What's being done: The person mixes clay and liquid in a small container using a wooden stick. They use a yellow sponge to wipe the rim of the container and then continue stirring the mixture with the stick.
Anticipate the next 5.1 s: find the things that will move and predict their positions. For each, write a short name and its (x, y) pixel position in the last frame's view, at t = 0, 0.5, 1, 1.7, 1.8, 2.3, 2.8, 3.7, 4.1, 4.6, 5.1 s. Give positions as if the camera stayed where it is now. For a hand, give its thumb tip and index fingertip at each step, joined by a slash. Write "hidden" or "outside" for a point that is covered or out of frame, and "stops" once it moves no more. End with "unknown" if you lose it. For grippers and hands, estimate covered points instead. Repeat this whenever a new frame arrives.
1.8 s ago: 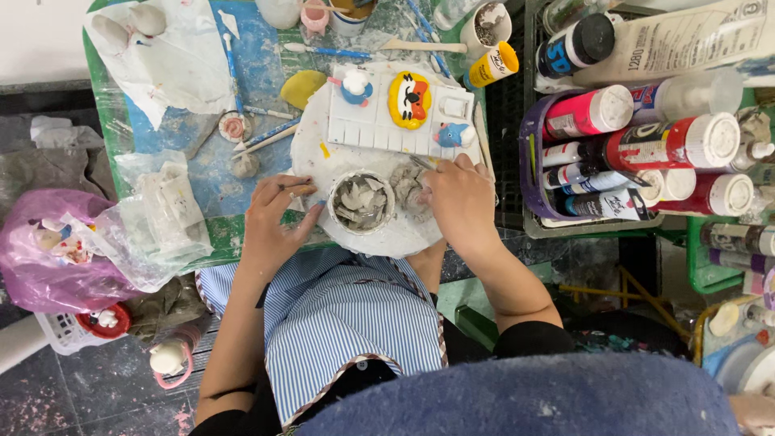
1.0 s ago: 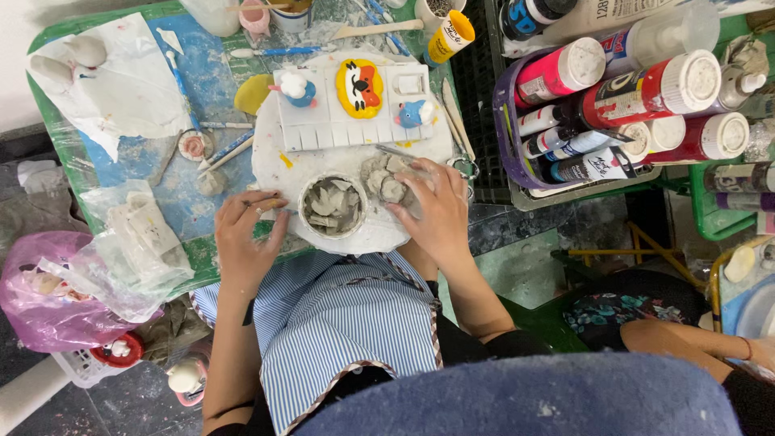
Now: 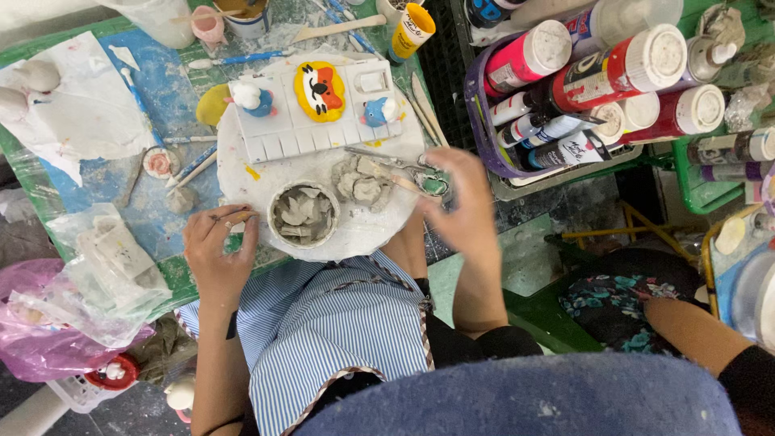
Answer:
wooden stirring stick: (397, 179) (397, 179) (399, 196) (402, 195) (397, 189) (374, 210) (320, 216) (316, 221) (318, 226) (328, 218) (333, 202)
left hand: (252, 222)/(248, 214) (253, 228)/(246, 210) (269, 235)/(257, 205) (303, 246)/(264, 198) (320, 254)/(269, 188) (350, 249)/(300, 174) (357, 246)/(312, 174) stops
right hand: (418, 195)/(429, 157) (434, 188)/(443, 164) (431, 215)/(428, 210) (430, 209)/(437, 201) (428, 202)/(434, 198) (451, 202)/(452, 185) (370, 204)/(369, 202) (398, 198)/(391, 194) (389, 201)/(381, 206) (403, 175)/(392, 187) (412, 181)/(405, 188)

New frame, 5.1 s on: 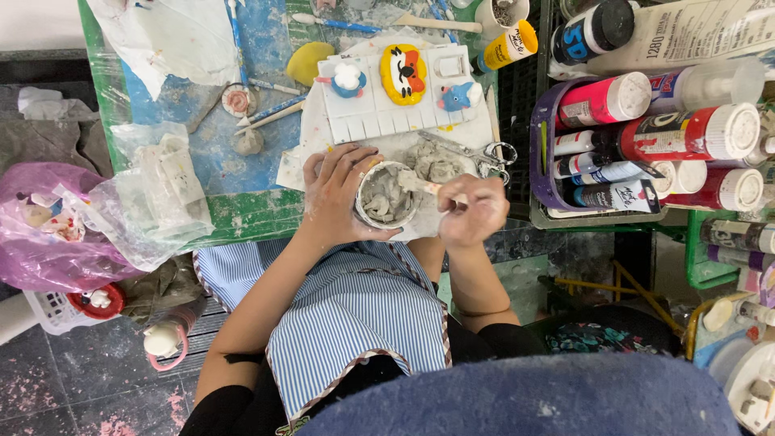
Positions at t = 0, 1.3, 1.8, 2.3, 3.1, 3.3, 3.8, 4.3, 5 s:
wooden stirring stick: (434, 189) (402, 201) (452, 197) (401, 196) (404, 211) (393, 221) (411, 191) (420, 190) (420, 200)
right hand: (483, 188)/(466, 193) (429, 185)/(417, 190) (515, 185)/(488, 192) (430, 184)/(419, 191) (442, 197)/(429, 207) (406, 218)/(403, 221) (450, 160)/(429, 170) (458, 176)/(445, 183) (475, 214)/(455, 212)

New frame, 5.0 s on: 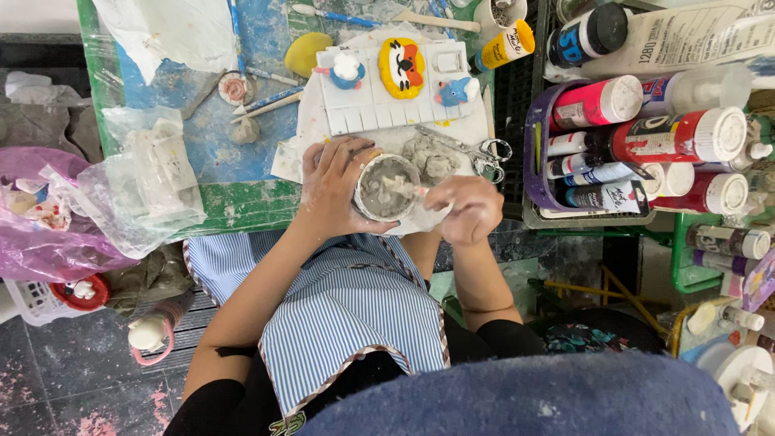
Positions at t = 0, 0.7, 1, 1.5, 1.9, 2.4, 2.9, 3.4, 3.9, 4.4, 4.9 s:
wooden stirring stick: (420, 191) (404, 185) (433, 203) (417, 180) (431, 189) (400, 182) (427, 186) (391, 187) (399, 186) (415, 182) (431, 178)
right hand: (475, 206)/(454, 204) (419, 171)/(411, 181) (472, 231)/(463, 225) (442, 184)/(428, 186) (483, 191)/(464, 200) (421, 160)/(404, 171) (470, 185)/(453, 192) (416, 172)/(406, 185) (437, 160)/(420, 179) (378, 225)/(379, 218) (494, 162)/(472, 174)

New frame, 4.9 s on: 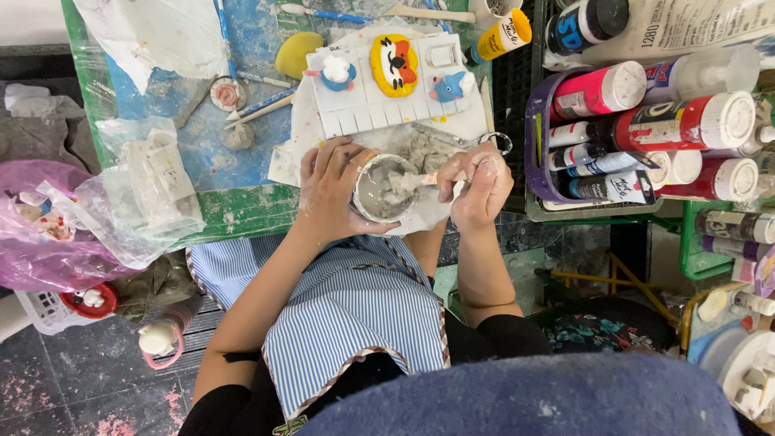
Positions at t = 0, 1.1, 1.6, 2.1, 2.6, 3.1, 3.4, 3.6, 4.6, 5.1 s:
wooden stirring stick: (427, 179) (420, 194) (417, 164) (422, 184) (416, 209) stops
right hand: (490, 162)/(468, 174) (452, 197)/(427, 198) (442, 134)/(433, 157) (472, 180)/(452, 192) (429, 233)/(442, 162) (421, 224)/(435, 168) (412, 227)/(436, 168) (412, 238)/(439, 172) (392, 246)/(388, 150) (411, 254)/(405, 163)

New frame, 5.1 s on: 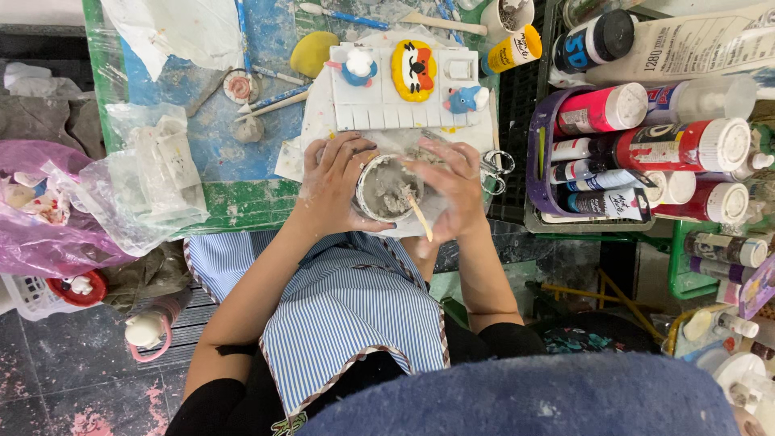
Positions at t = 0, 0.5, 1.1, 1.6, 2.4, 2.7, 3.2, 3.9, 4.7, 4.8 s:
wooden stirring stick: (419, 214) (419, 214) (419, 214) (413, 191) (404, 195) (401, 194) (400, 196) (399, 198) (440, 186) (454, 186)
right hand: (419, 256)/(417, 165) (409, 238)/(404, 156) (397, 216)/(390, 163) (409, 168)/(413, 145) (378, 167)/(373, 152) (385, 164)/(386, 154) (392, 174)/(387, 159) (409, 186)/(384, 171) (457, 184)/(459, 167) (480, 181)/(477, 170)

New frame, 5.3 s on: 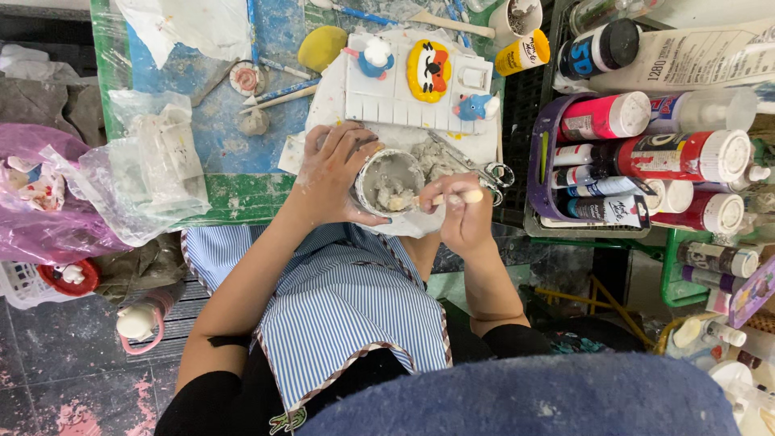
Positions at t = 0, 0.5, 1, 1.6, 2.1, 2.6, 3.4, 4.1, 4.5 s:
wooden stirring stick: (436, 199) (398, 206) (420, 175) (439, 186) (432, 200) (419, 210) (435, 217) (437, 188) (430, 180)
right hand: (451, 193)/(446, 192) (398, 229)/(399, 226) (428, 159)/(415, 168) (497, 186)/(456, 172) (488, 198)/(458, 206) (465, 224)/(446, 228) (488, 236)/(454, 233) (505, 183)/(479, 187) (472, 162)/(456, 170)

